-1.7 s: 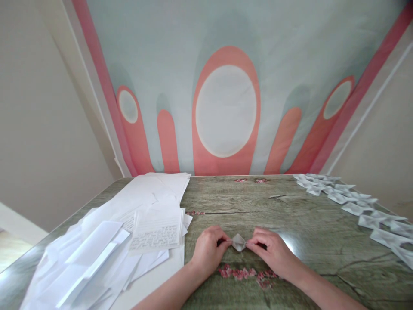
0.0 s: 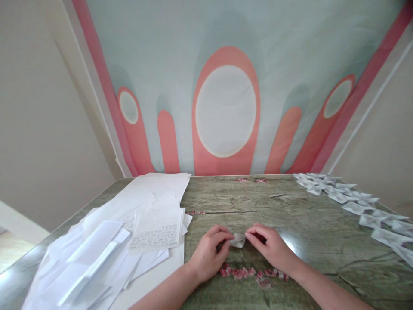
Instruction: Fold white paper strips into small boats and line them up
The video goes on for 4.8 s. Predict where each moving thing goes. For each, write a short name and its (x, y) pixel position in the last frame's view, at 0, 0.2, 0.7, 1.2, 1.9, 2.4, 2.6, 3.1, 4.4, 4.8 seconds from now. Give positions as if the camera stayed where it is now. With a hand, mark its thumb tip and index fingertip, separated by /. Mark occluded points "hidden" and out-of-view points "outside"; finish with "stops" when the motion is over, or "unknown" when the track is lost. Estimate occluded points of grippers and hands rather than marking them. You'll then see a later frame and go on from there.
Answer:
small white paper boat: (238, 240) (239, 239) (237, 239) (238, 241) (238, 242) (239, 244) (239, 244) (238, 241) (239, 233) (269, 210)
left hand: (230, 243)/(238, 241) (230, 244)/(237, 239) (229, 250)/(236, 247) (228, 246)/(237, 245) (227, 246)/(238, 246) (230, 245)/(232, 245) (231, 245)/(233, 248) (227, 240)/(229, 243) (225, 237)/(226, 238) (225, 237)/(227, 240)
right hand: (248, 235)/(247, 242) (248, 234)/(249, 242) (247, 239)/(243, 239) (246, 244)/(239, 241) (247, 242)/(245, 246) (249, 246)/(246, 250) (248, 245)/(246, 250) (245, 241)/(242, 238) (253, 229)/(249, 232) (282, 209)/(280, 212)

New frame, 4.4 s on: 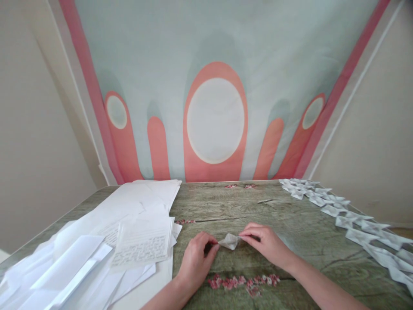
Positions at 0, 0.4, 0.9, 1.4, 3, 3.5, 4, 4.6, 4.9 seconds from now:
small white paper boat: (229, 242) (257, 217) (302, 201) (304, 199) (303, 205) stops
white paper sheet with handwriting: (143, 239) (143, 239) (143, 239) (143, 239) (143, 239) (143, 239) (142, 244) (145, 232) (144, 229)
left hand: (215, 246)/(217, 248) (215, 246)/(217, 249) (214, 247)/(218, 250) (214, 247)/(218, 249) (171, 259)/(169, 229) (158, 259)/(158, 233) (158, 256)/(160, 236) (149, 241)/(151, 246) (149, 239)/(147, 247)
right hand: (243, 237)/(239, 240) (270, 215)/(268, 218) (313, 200)/(313, 203) (314, 200)/(316, 203) (240, 285)/(240, 295) (239, 279)/(240, 288) stops

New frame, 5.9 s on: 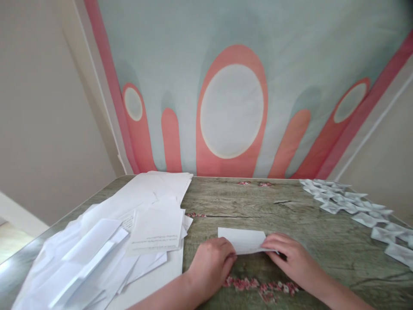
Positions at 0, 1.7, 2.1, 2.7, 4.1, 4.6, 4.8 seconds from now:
left hand: (233, 258)/(236, 260) (256, 286)/(251, 244) unknown

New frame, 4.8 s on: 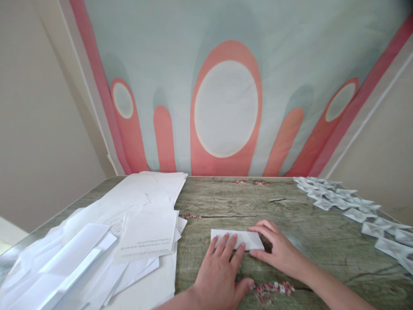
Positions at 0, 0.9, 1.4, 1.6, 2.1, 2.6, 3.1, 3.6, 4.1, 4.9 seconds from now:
right hand: (253, 252)/(250, 233) (254, 257)/(245, 251) (253, 256)/(243, 251) (252, 256)/(244, 252) (252, 257)/(244, 251) (251, 258)/(244, 246) (244, 270)/(236, 249) (256, 270)/(253, 251) (264, 260)/(261, 255) (257, 256)/(243, 247)

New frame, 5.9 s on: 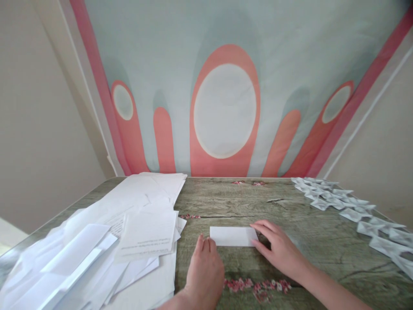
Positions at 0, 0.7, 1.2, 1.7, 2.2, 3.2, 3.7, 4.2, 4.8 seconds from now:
white paper sheet with handwriting: (234, 236) (237, 240) (242, 234) (243, 237) (243, 237) (242, 239) (244, 245) (241, 235) (242, 232)
left hand: (219, 265)/(215, 254) (223, 249)/(223, 237) (225, 235)/(229, 235) (226, 235)/(229, 236) (228, 236)/(230, 236) (226, 238)/(237, 222) (229, 244)/(237, 241) (228, 244)/(236, 242) (230, 233)/(221, 245)
right hand: (258, 240)/(251, 229) (255, 247)/(255, 236) (254, 250)/(253, 236) (256, 247)/(258, 240) (258, 248)/(260, 242) (252, 254)/(251, 251) (261, 247)/(244, 242) (256, 247)/(246, 244) (256, 234)/(264, 245)

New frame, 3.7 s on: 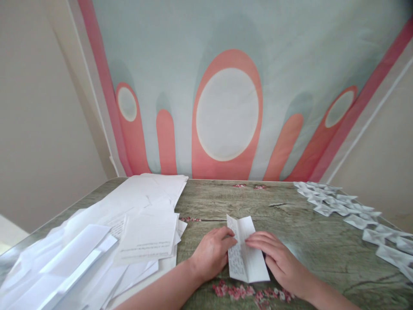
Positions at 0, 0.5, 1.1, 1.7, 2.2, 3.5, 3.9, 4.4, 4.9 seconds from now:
white paper sheet with handwriting: (245, 250) (242, 240) (244, 236) (242, 237) stops
left hand: (230, 249)/(238, 246) (230, 249)/(237, 247) (231, 237)/(222, 250) (241, 255)/(249, 244) (253, 290)/(249, 245) unknown
right hand: (263, 253)/(246, 247) (258, 253)/(248, 249) (258, 239)/(266, 251) (255, 240)/(262, 252) (249, 234)/(258, 243) (253, 235)/(256, 239) (251, 231)/(245, 225) (248, 232)/(243, 229) (249, 234)/(244, 229)

